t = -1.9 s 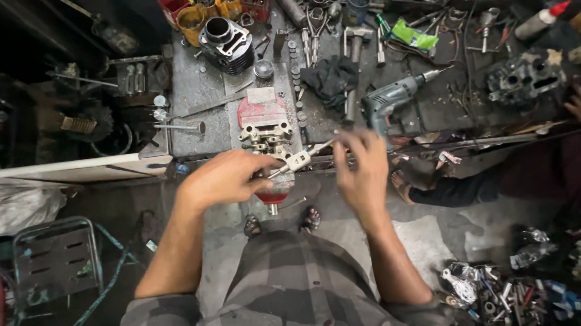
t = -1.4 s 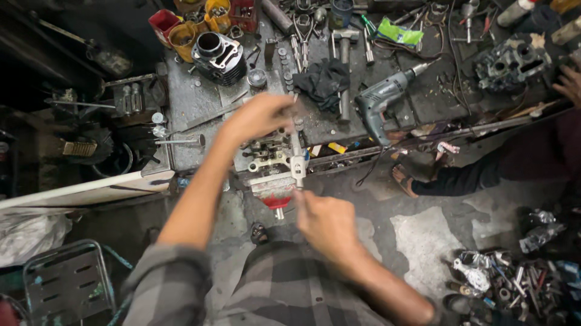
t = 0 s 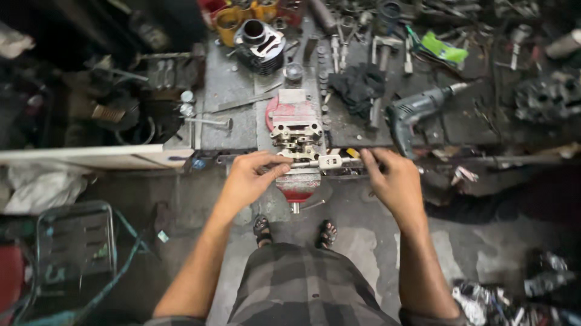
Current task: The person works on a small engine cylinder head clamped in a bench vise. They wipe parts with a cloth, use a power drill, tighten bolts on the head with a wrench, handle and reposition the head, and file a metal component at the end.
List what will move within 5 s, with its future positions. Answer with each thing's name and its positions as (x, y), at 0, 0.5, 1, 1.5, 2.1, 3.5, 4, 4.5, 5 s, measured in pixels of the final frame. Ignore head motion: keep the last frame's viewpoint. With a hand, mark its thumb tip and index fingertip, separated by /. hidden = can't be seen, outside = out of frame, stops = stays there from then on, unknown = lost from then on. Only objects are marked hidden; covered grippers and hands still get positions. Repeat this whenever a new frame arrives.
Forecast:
silver tap wrench: (330, 162) (334, 163) (336, 158) (341, 158) (334, 161) stops
left hand: (284, 169)/(287, 158) (357, 134)/(360, 124) (312, 134)/(311, 121) (338, 189)/(325, 175) (352, 129)/(359, 111) (322, 125)/(326, 116) (326, 191)/(321, 177) (361, 126)/(377, 101) (299, 146)/(300, 142)
right hand: (365, 152)/(370, 156) (315, 184)/(318, 186) (365, 177)/(370, 183) (353, 129)/(354, 123) (317, 183)/(325, 192) (359, 190)/(360, 188) (357, 125)/(362, 126) (308, 181)/(314, 188) (369, 162)/(376, 169)

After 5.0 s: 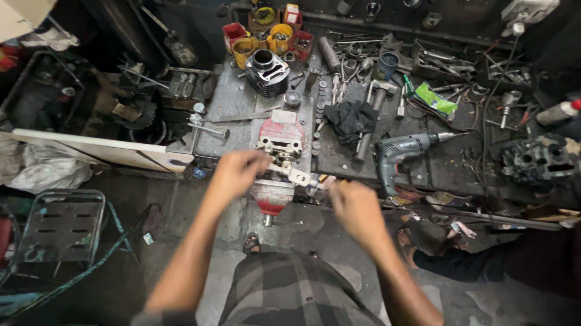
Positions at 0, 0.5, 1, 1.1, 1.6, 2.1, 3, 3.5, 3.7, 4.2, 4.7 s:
left hand: (266, 161)/(269, 158) (280, 178)/(284, 172) (279, 145)/(285, 131) (315, 145)/(330, 125) (270, 199)/(272, 189) (323, 158)/(334, 147) (330, 155)/(338, 150) (260, 177)/(268, 168) (297, 139)/(305, 119) (282, 205)/(281, 183) (264, 165)/(262, 139)
right hand: (328, 186)/(336, 194) (312, 154)/(320, 152) (309, 203)/(313, 209) (278, 202)/(284, 209) (328, 152)/(334, 154) (264, 196)/(270, 207) (264, 192)/(269, 203) (337, 168)/(341, 177) (297, 216)/(300, 220) (319, 144)/(326, 143) (328, 180)/(335, 190)

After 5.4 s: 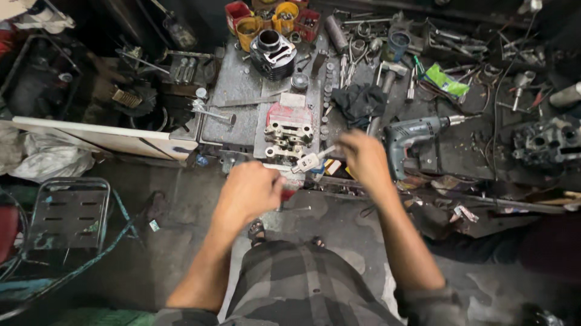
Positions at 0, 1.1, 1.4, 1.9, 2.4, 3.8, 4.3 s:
left hand: (283, 181)/(272, 184) (290, 186)/(278, 192) (333, 188)/(320, 198) (293, 187)/(291, 185) (286, 139)/(291, 131) (300, 190)/(303, 157) (286, 185)/(310, 155)
right hand: (338, 148)/(336, 141) (338, 140)/(331, 132) (301, 132)/(292, 132) (332, 138)/(332, 133) (338, 188)/(340, 196) (316, 167)/(307, 141) (312, 170)/(316, 142)

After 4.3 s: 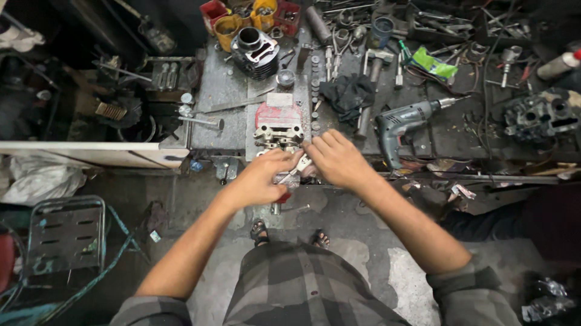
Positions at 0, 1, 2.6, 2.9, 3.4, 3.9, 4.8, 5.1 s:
left hand: (280, 189)/(302, 157) (295, 157)/(318, 155) (293, 254)/(295, 245) (289, 249)/(288, 237) (263, 241)/(262, 232) (250, 248)/(251, 237) (247, 255)/(250, 248) (259, 239)/(262, 232)
right hand: (306, 171)/(306, 143) (312, 164)/(282, 178) (256, 132)/(253, 131) (263, 228)/(284, 218) (283, 156)/(282, 153) (274, 178)/(286, 162) (300, 188)/(312, 181) (279, 179)/(283, 167)

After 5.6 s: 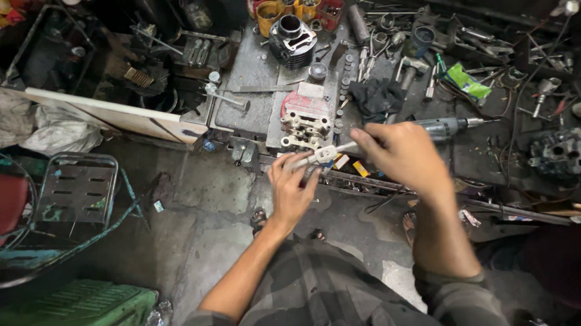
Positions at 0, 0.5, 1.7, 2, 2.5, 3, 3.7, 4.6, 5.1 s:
silver tap wrench: (325, 155) (327, 153) (325, 154) (325, 149) (327, 154) (322, 146) (363, 200) (351, 191) (346, 176)
left hand: (317, 174)/(315, 160) (323, 166)/(324, 154) (328, 161)/(328, 155) (330, 157)/(327, 154) (324, 160)/(322, 156) (328, 162)/(325, 153) (356, 216)/(353, 207) (316, 226)/(324, 216) (263, 198)/(266, 191)
right hand: (354, 137)/(365, 148) (318, 153)/(344, 141) (352, 158)/(348, 160) (347, 143)/(352, 137) (332, 158)/(325, 141) (336, 168)/(329, 168) (355, 203)/(349, 189) (344, 191)/(343, 181) (338, 171)/(341, 164)

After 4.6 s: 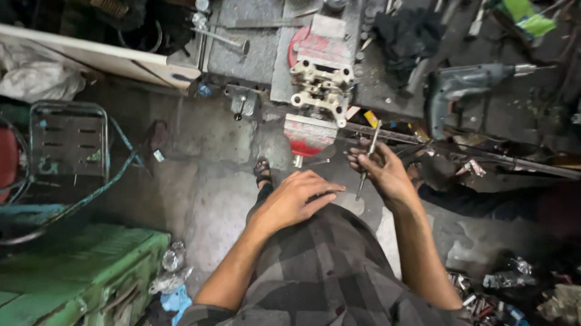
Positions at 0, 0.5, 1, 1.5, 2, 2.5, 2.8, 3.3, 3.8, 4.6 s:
silver tap wrench: (369, 156) (370, 143) (368, 126) (366, 139) (358, 149) (378, 64) (336, 4) (336, 15) stops
red bench vise: (310, 133) (310, 133) (310, 133) (310, 133) (281, 161) (302, 137) (311, 130) (311, 130) (309, 131) (302, 125)
left hand: (332, 201)/(341, 189) (270, 166)/(273, 157) (266, 125)/(268, 118) (272, 132)/(275, 122) (268, 170)/(272, 163) (302, 169)/(295, 173) (289, 179)/(283, 176) (262, 173)/(263, 168) (299, 80)/(307, 83) (316, 81)/(326, 80)
right hand: (361, 156)/(361, 143) (355, 130)/(358, 122) (354, 107)/(358, 97) (362, 112)/(362, 110) (365, 134)/(367, 125) (384, 65)/(390, 49) (352, 10)/outside (370, 62)/(367, 54) (326, 149)/(330, 156) (300, 158)/(304, 149)

